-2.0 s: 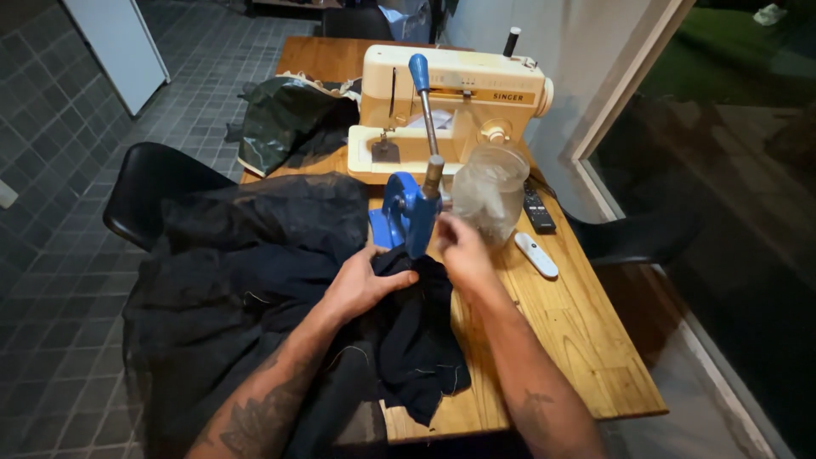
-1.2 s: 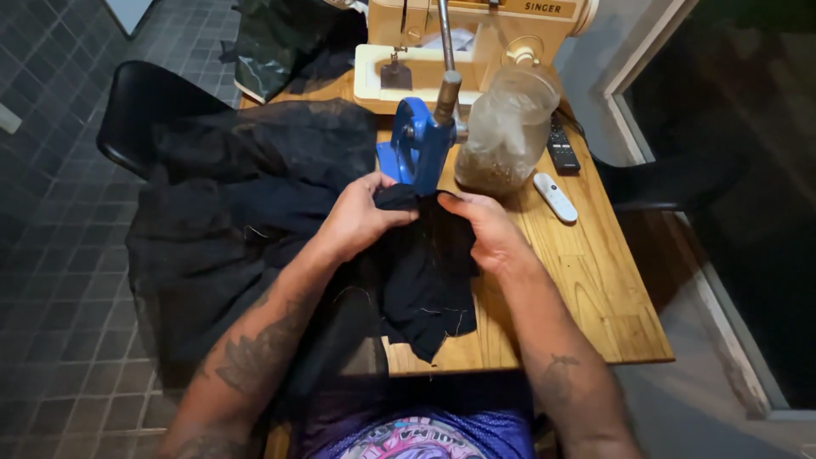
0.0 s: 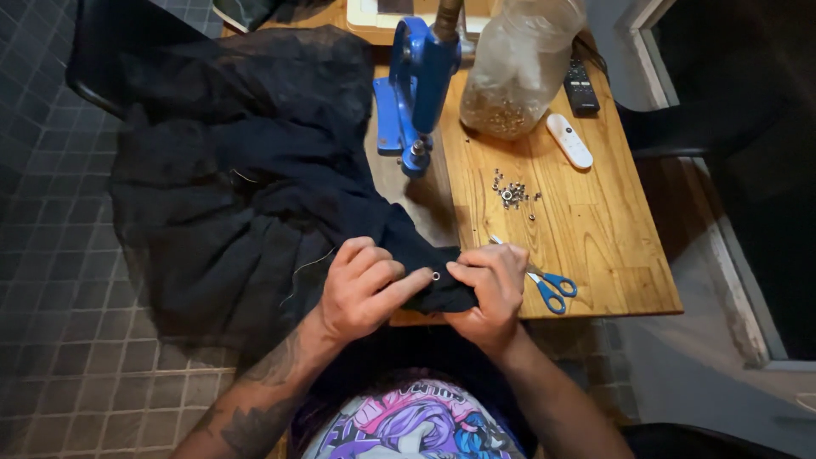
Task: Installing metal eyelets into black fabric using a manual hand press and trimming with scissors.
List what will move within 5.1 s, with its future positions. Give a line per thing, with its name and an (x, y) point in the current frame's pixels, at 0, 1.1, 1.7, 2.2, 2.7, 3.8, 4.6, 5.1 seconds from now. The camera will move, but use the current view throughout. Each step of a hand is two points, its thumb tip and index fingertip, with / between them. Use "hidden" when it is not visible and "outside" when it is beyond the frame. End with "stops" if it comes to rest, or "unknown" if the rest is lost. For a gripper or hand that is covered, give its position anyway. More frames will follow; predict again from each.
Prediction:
blue-handled scissors: (538, 277) (517, 274) (478, 286) (467, 323) (476, 320) (474, 320) (483, 322) (462, 282)
left hand: (404, 300)/(424, 279) (405, 315)/(408, 289) (435, 211)/(418, 236) (436, 256)/(425, 252) (438, 250)/(427, 256) (433, 259)/(427, 261) (432, 262)/(426, 264) (432, 260)/(420, 263)
right hand: (448, 265)/(449, 268) (517, 283)/(517, 266) (469, 289)/(473, 287) (443, 277)/(456, 283) (445, 269)/(458, 286) (445, 268)/(454, 286) (438, 275)/(449, 291) (449, 291)/(457, 289)

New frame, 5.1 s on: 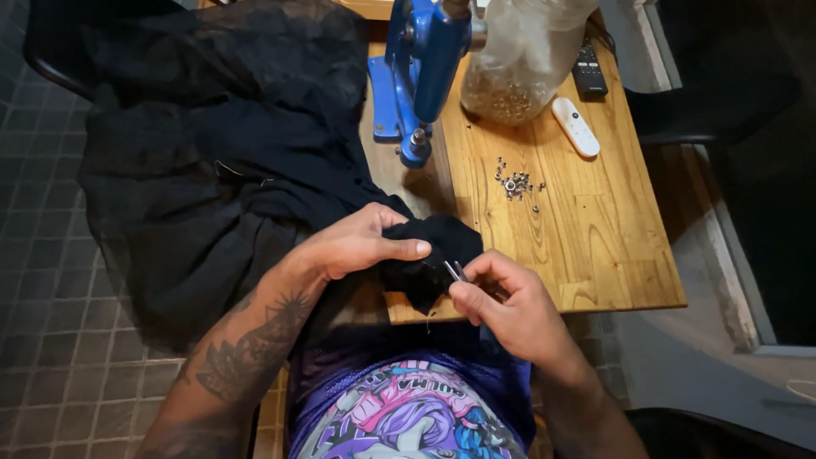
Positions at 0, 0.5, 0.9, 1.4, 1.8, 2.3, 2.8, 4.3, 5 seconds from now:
blue-handled scissors: (464, 280) (468, 301) (454, 291) (448, 313) (474, 299) (449, 278) (468, 298) (426, 437) (442, 445)
left hand: (432, 257)/(419, 260) (435, 256)/(421, 262) (431, 253)/(419, 257) (436, 253)/(422, 258) (438, 255)/(422, 258) (430, 255)/(414, 256) (437, 253)/(421, 254) (412, 216)/(414, 224) (423, 213)/(425, 231)
right hand: (450, 290)/(458, 287) (439, 275)/(436, 258) (436, 258)/(436, 258) (428, 278)/(429, 277) (439, 266)/(440, 258) (439, 250)/(439, 256) (436, 256)/(437, 257) (427, 437)/(409, 435) (470, 445)/(440, 440)

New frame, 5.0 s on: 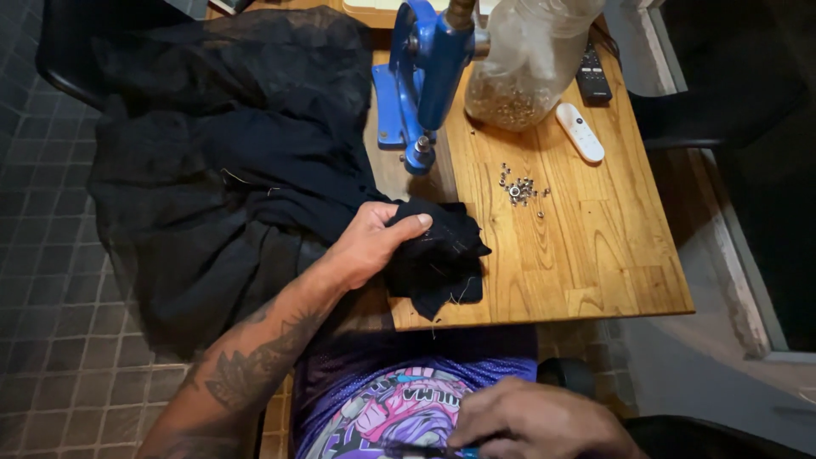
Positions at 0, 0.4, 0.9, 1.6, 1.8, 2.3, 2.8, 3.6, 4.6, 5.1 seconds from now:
blue-handled scissors: (449, 451) (455, 452) (461, 413) (461, 269) (454, 262) (460, 255) (459, 252) (457, 250) (457, 247) (543, 235)
right hand: (477, 452)/(447, 447) outside/(454, 448) (488, 429)/(451, 406) (462, 314)/(471, 266) (455, 302)/(467, 254) (461, 294)/(472, 246) (459, 296)/(468, 245) (457, 289)/(468, 243) (458, 283)/(467, 240) (531, 271)/(543, 232)

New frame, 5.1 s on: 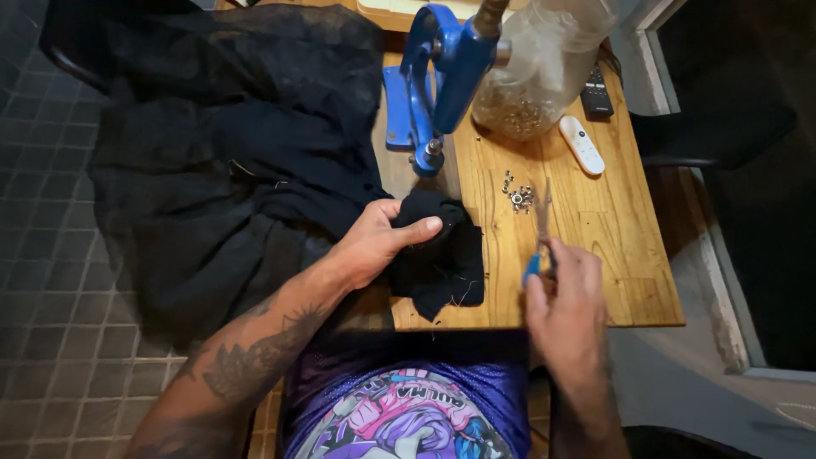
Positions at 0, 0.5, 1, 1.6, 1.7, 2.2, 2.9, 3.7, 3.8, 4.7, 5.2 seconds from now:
black tulle dress: (277, 175) (279, 172) (302, 164) (313, 159) (314, 158) (307, 160) (305, 172) (296, 186) (296, 184) (285, 182) (282, 184)
blue-handled scissors: (543, 244) (576, 263) stops
left hand: (438, 225)/(434, 231) (451, 264)/(450, 252) (448, 273)/(448, 267) (441, 283)/(448, 277) (441, 273)/(451, 268) (443, 240)/(454, 236) (418, 263)/(408, 255) (439, 299)/(439, 290) (445, 281)/(431, 280) (447, 282)/(435, 259) (432, 279)/(428, 259)
right hand: (531, 278)/(544, 241) (562, 287)/(568, 274) (472, 258)/(464, 242) (497, 270)/(495, 252) (498, 260)/(494, 247) (474, 249)/(465, 234) (499, 276)/(492, 261) (478, 314)/(470, 279) (474, 294)/(462, 278) (506, 192)/(510, 185) (505, 201)/(507, 201)

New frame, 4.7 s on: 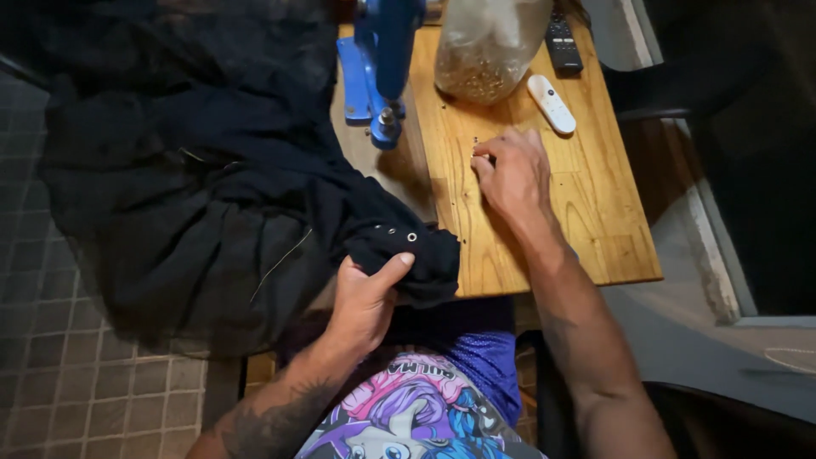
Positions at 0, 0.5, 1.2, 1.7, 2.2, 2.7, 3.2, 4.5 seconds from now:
small metal eyelet: hidden (468, 168) (429, 253) (428, 254) (425, 254) hidden hidden hidden
left hand: (414, 257)/(402, 235) (399, 255)/(395, 235) (419, 269)/(399, 239) (418, 269)/(399, 240) (418, 270)/(402, 245) (382, 271)/(390, 233) (394, 289)/(396, 233) (403, 239)/(405, 210)
right hand: (473, 162)/(477, 153) (466, 170)/(467, 169) (430, 262)/(430, 256) (428, 263)/(426, 258) (424, 265)/(423, 262) (389, 304)/(427, 234) (434, 251)/(430, 223) (406, 243)/(407, 234)

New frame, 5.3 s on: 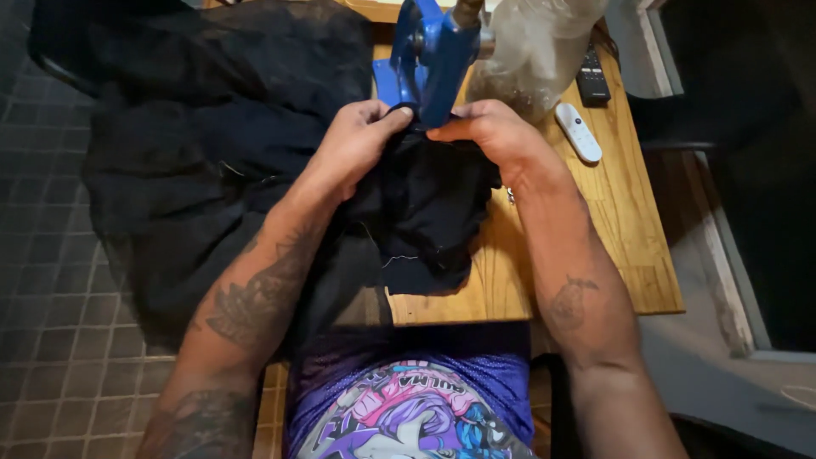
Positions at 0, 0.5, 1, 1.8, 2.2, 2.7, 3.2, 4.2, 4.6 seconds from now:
left hand: (409, 115)/(402, 129) (409, 123)/(401, 128) (425, 142)/(419, 123) (428, 139)/(425, 121) (426, 135)/(425, 121) (424, 132)/(423, 126) (425, 133)/(422, 123) (428, 152)/(425, 130) (427, 152)/(423, 130)
right hand: (417, 138)/(432, 131) (417, 130)/(427, 127) (418, 132)/(430, 126) (424, 134)/(429, 125) (456, 110)/(451, 96) outside outside unknown

